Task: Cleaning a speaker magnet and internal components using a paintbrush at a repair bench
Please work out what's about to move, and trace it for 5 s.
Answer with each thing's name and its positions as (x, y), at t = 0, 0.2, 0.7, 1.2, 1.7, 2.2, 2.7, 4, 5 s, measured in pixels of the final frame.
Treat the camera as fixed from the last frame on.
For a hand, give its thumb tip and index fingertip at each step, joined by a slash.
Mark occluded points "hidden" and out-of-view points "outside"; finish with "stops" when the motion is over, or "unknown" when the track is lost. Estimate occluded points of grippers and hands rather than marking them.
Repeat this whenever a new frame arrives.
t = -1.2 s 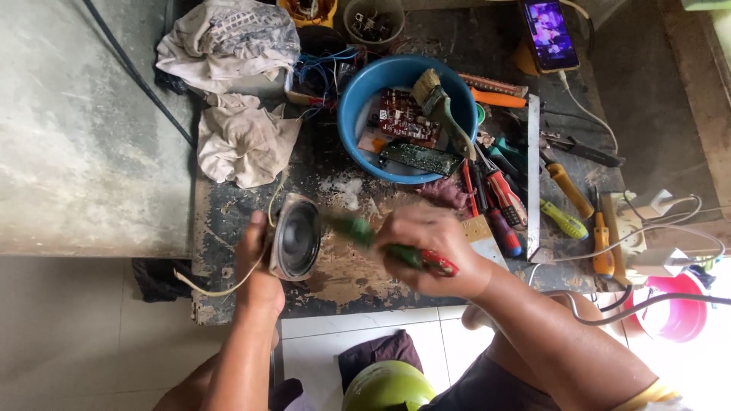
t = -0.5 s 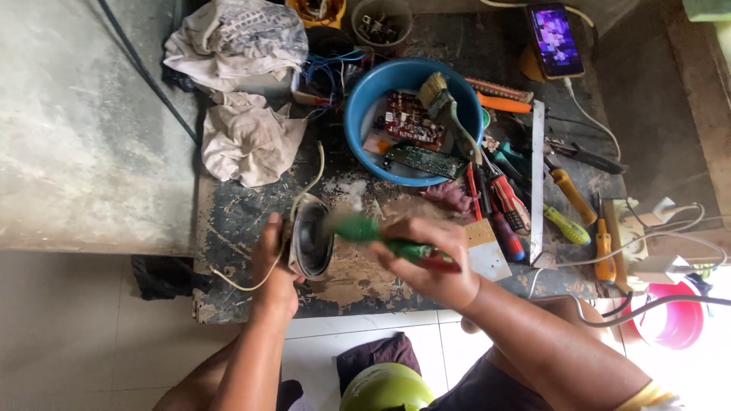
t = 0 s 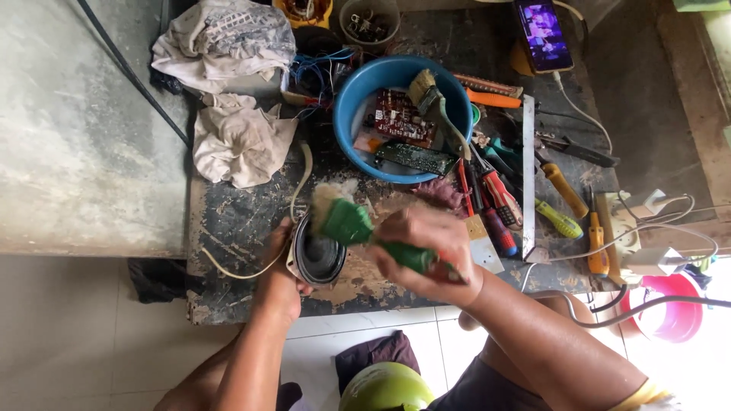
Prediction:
small black speaker with wires: (318, 249) (319, 243) (310, 252) (310, 246) (303, 243) (304, 237) (301, 229) (303, 242) (298, 242)
green paintbrush with red handle tip: (383, 240) (372, 278) (388, 251) (387, 239) (392, 252) (385, 234) (394, 233) (391, 272) (395, 261)
left hand: (287, 218)/(310, 236) (289, 240)/(305, 252) (284, 212)/(306, 237) (283, 218)/(302, 241) (269, 218)/(290, 244) (268, 210)/(289, 239) (266, 204)/(288, 232) (266, 218)/(289, 242) (260, 224)/(282, 237)
right hand: (371, 254)/(372, 250) (366, 289)/(363, 287) (387, 267)/(380, 260) (378, 247)/(382, 240) (377, 257)/(381, 254) (374, 246)/(382, 238) (380, 236)/(390, 236) (379, 273)/(382, 271) (384, 265)/(389, 264)

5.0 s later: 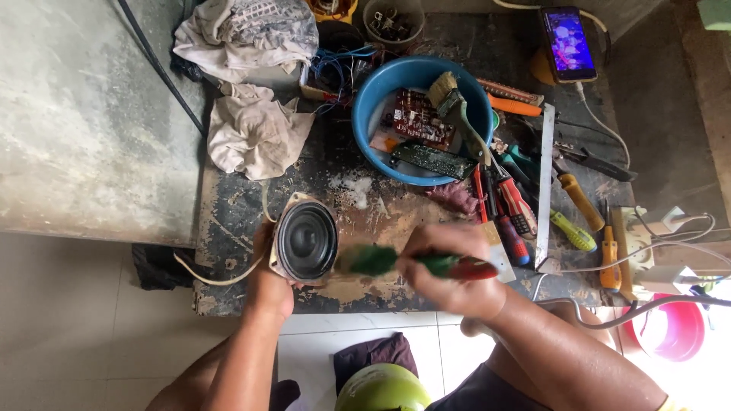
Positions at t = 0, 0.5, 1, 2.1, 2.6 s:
small black speaker with wires: (306, 239) (297, 239) (299, 244) (299, 232) (308, 221)
green paintbrush with red handle tip: (409, 264) (411, 250) (408, 228) (400, 273) (459, 203)
left hand: (269, 218)/(290, 233) (291, 227)/(294, 225) (272, 218)/(295, 232) (266, 203)/(288, 227) (334, 226)/(296, 209)
right hand: (398, 267)/(403, 266) (399, 268)/(401, 262) (409, 254)/(405, 243) (407, 280)/(395, 279) (452, 203)/(449, 203)

